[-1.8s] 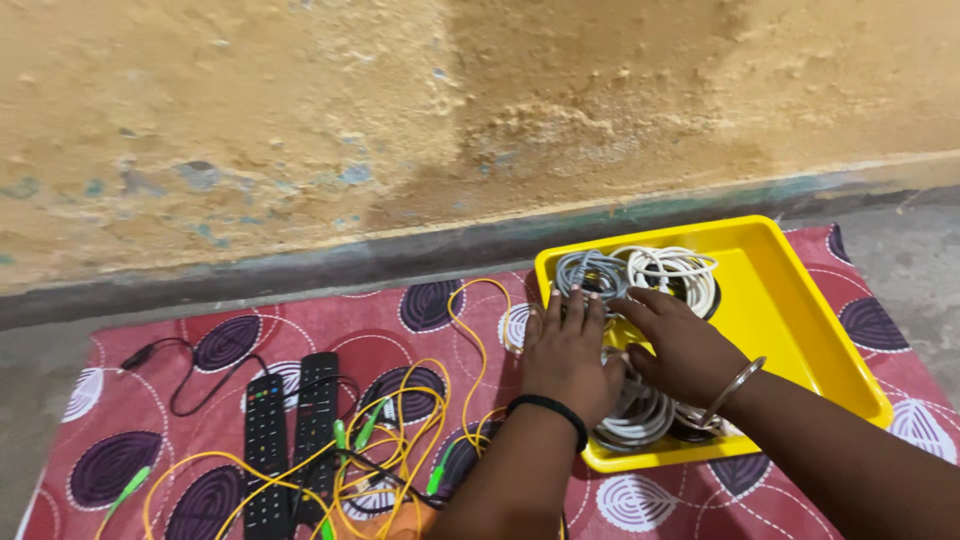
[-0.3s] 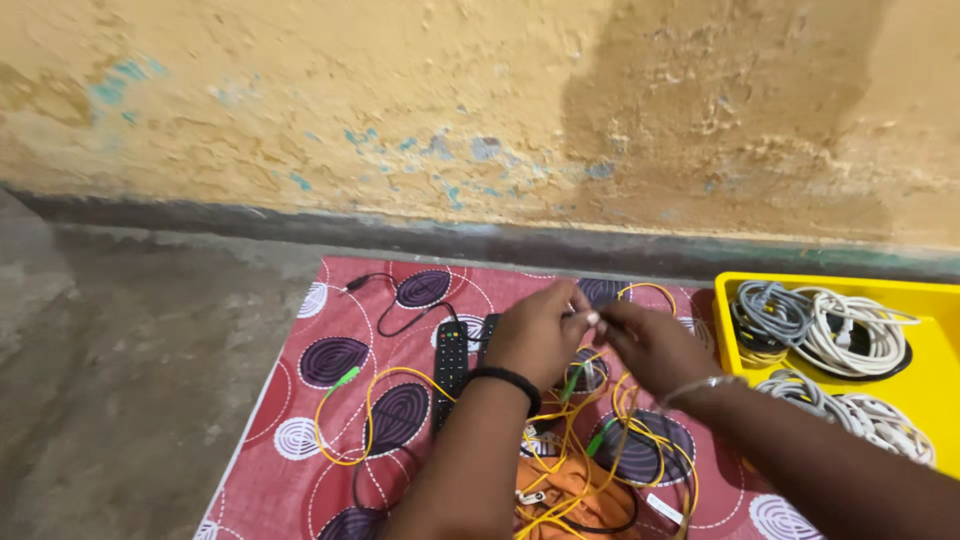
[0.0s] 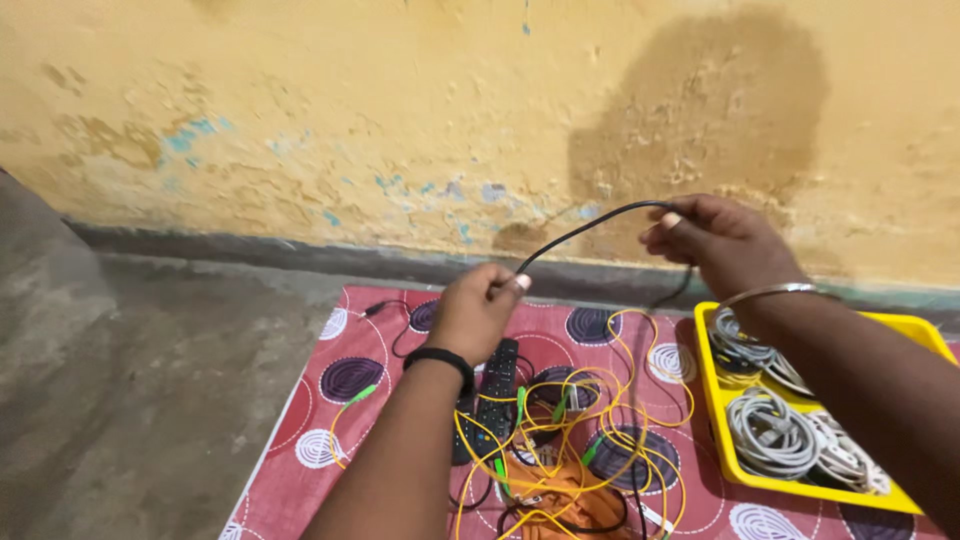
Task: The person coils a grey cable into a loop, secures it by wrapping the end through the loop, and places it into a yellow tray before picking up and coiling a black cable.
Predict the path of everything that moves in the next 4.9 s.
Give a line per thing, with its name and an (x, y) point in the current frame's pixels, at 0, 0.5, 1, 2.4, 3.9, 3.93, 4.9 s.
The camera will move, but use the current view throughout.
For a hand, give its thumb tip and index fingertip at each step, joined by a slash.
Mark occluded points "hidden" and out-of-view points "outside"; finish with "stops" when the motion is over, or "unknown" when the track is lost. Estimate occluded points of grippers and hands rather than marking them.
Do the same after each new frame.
thick black cable: (615, 213) (749, 189) (817, 219) (858, 158) (616, 371) (631, 364) (692, 251)
left hand: (525, 282)/(517, 285) (701, 212)/(683, 228) (621, 243)/(611, 241) (660, 265)/(672, 284) (573, 276)/(577, 241) (593, 285)/(602, 255) (652, 205)/(723, 224)
right hand: (667, 221)/(653, 221) (769, 204)/(727, 216) outside (916, 191)/(890, 158) (671, 391)/(635, 366) (677, 378)/(649, 355) (737, 257)/(697, 251)

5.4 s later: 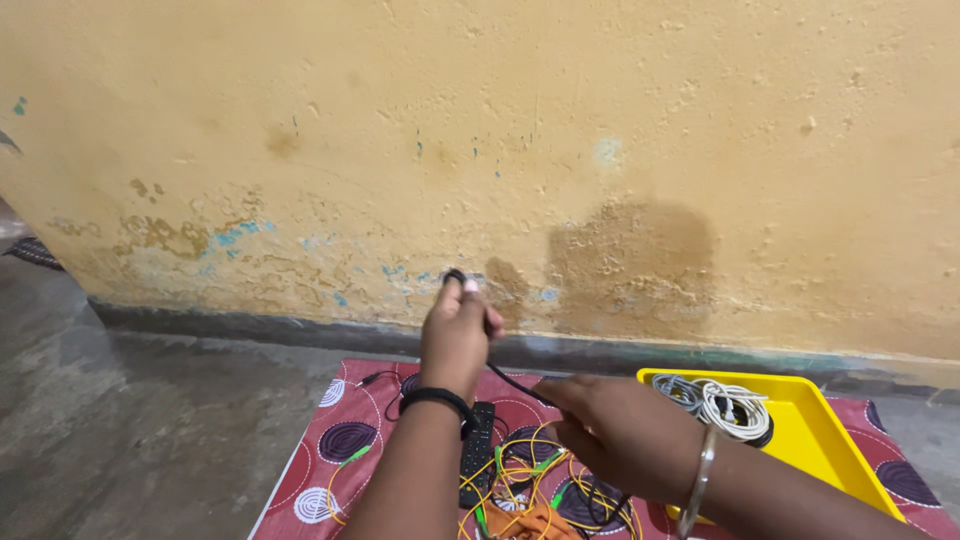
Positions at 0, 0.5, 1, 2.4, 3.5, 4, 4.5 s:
thick black cable: (510, 381) (604, 344) (602, 326) (550, 283) (588, 326) (483, 306) (582, 342)
left hand: (474, 279)/(486, 281) (592, 333)/(597, 355) (595, 299)/(637, 333) (573, 289)/(565, 308) (574, 277)/(631, 316) (438, 257)/(482, 253) (565, 300)/(571, 326)
right hand: (561, 431)/(539, 390) (622, 330)/(634, 311) (639, 303)/(629, 305) (583, 396)/(581, 391) (612, 321)/(575, 324) (550, 402)/(549, 391) (599, 353)/(596, 334)

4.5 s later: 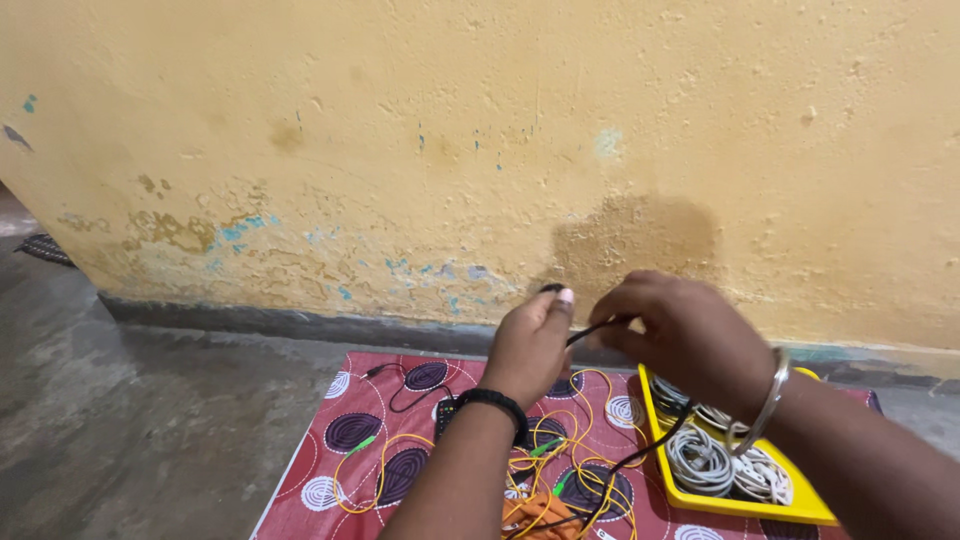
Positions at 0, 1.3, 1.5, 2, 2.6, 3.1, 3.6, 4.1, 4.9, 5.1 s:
thick black cable: (582, 330) (488, 307) (491, 280) (558, 328) (601, 343) (602, 348) (575, 302) (477, 294) (577, 320) (595, 325)
left hand: (565, 289)/(572, 315) (461, 249)/(479, 259) (520, 271)/(516, 295) (570, 299)/(577, 327) (597, 280)/(610, 333) (602, 287)/(616, 335) (541, 241)/(603, 269) (423, 246)/(470, 248) (575, 298)/(581, 331) (583, 299)/(599, 335)
right hand: (599, 341)/(596, 322) (566, 381)/(569, 392) (571, 365)/(552, 352) (573, 350)/(570, 339) (620, 297)/(609, 300) (618, 298)/(622, 298) (623, 290)/(578, 308) (578, 413)/(580, 413) (606, 326)/(604, 309) (613, 323)/(604, 304)

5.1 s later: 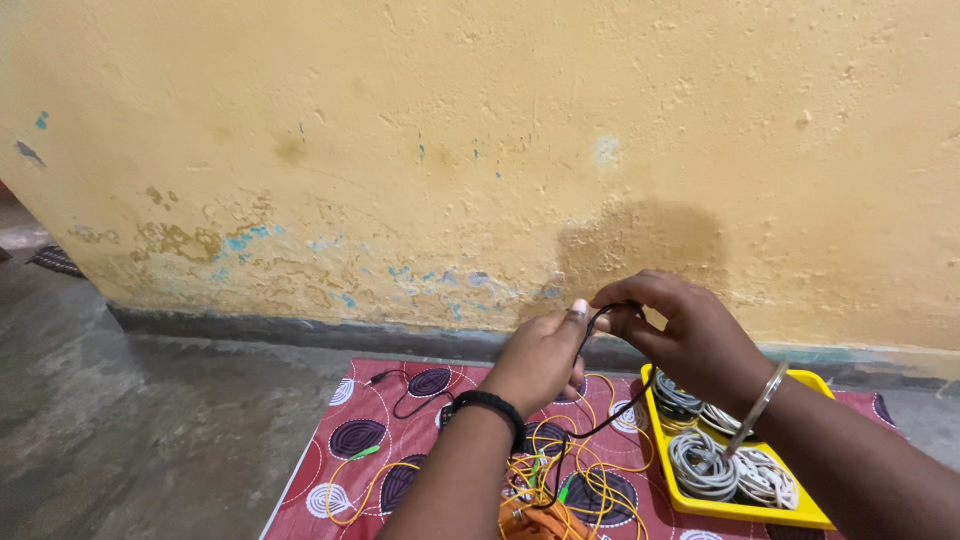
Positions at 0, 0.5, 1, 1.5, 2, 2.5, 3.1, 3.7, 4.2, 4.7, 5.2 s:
thick black cable: (591, 327) (583, 345) (535, 287) (502, 302) (570, 342) (590, 360) (567, 323) (481, 302) (504, 293) (523, 319) (560, 363)
left hand: (579, 302)/(596, 338) (583, 292)/(612, 341) (490, 242)/(552, 242) (484, 254)/(509, 272) (568, 300)/(572, 338) (601, 309)/(582, 366) (552, 265)/(593, 307) (467, 251)/(486, 269) (532, 277)/(519, 307) (525, 287)/(533, 316) (584, 319)/(587, 356)
right hand: (608, 325)/(599, 307) (613, 299)/(584, 309) (591, 338)/(578, 335) (561, 364)/(560, 355) (579, 351)/(594, 332) (606, 339)/(601, 317) (621, 291)/(567, 317) (542, 421)/(531, 424) (534, 407)/(524, 395) (590, 327)/(572, 307) (596, 305)/(589, 310)

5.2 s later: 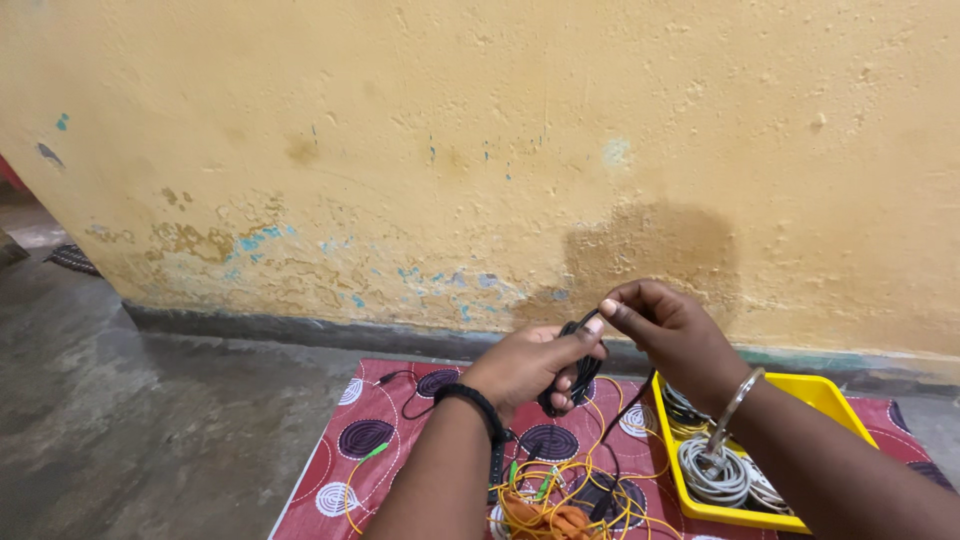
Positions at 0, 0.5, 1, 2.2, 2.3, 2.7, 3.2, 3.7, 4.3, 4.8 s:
thick black cable: (570, 368) (586, 362) (524, 297) (592, 354) (595, 356) (615, 366) (583, 329) (553, 308) (574, 309) (589, 315)
left hand: (595, 324)/(597, 361) (614, 331)/(599, 369) (479, 248)/(541, 258) (590, 319)/(584, 377) (593, 316)/(596, 375) (617, 316)/(627, 370) (555, 262)/(614, 299) (506, 255)/(558, 268) (524, 251)/(590, 270) (540, 254)/(605, 280)
right hand: (608, 310)/(601, 315) (611, 300)/(603, 302) (581, 359)/(564, 373) (614, 355)/(599, 333) (623, 354)/(604, 334) (626, 326)/(617, 316) (613, 335)/(584, 325) (579, 347)/(583, 324) (617, 313)/(585, 357) (632, 311)/(599, 343)

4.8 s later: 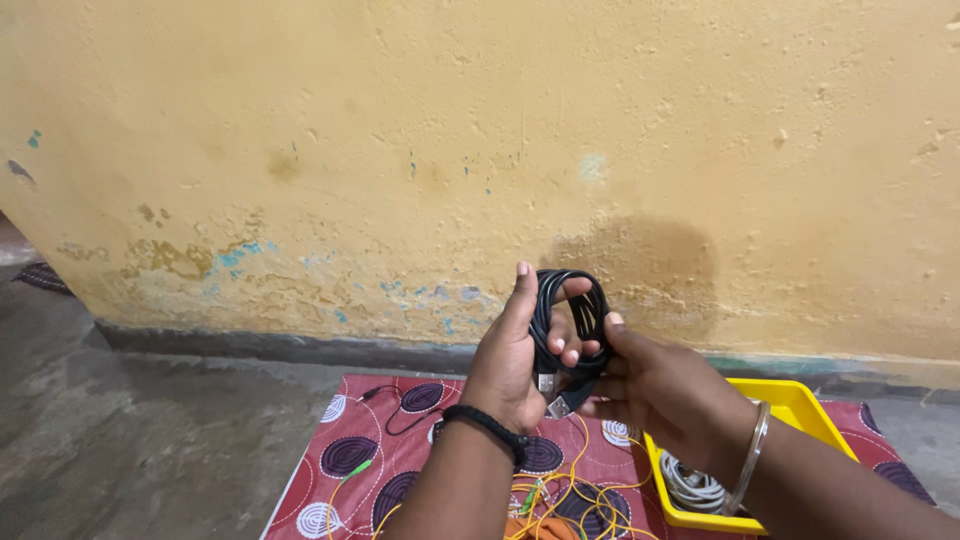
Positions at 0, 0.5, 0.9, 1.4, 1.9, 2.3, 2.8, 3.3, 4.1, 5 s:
thick black cable: (570, 326) (617, 313) (644, 322) (629, 357) (647, 336) (626, 339) (619, 336) (603, 349) (610, 339) (581, 331)
left hand: (521, 266)/(584, 290) (559, 280)/(605, 306) (579, 311)/(595, 341) (588, 378)/(565, 387) (573, 343)/(575, 319) (599, 349)/(598, 336) (596, 335)/(590, 323) (593, 351)/(583, 342) (607, 344)/(593, 320) (576, 324)/(562, 316)
right hand: (612, 321)/(581, 352) (672, 280)/(647, 297) (691, 280)/(677, 312) (646, 316)/(630, 310) (668, 290)/(656, 285) (651, 295)/(629, 288) (654, 288)/(617, 290) (631, 303)/(598, 295) (649, 290)/(616, 287) (640, 340)/(621, 335)

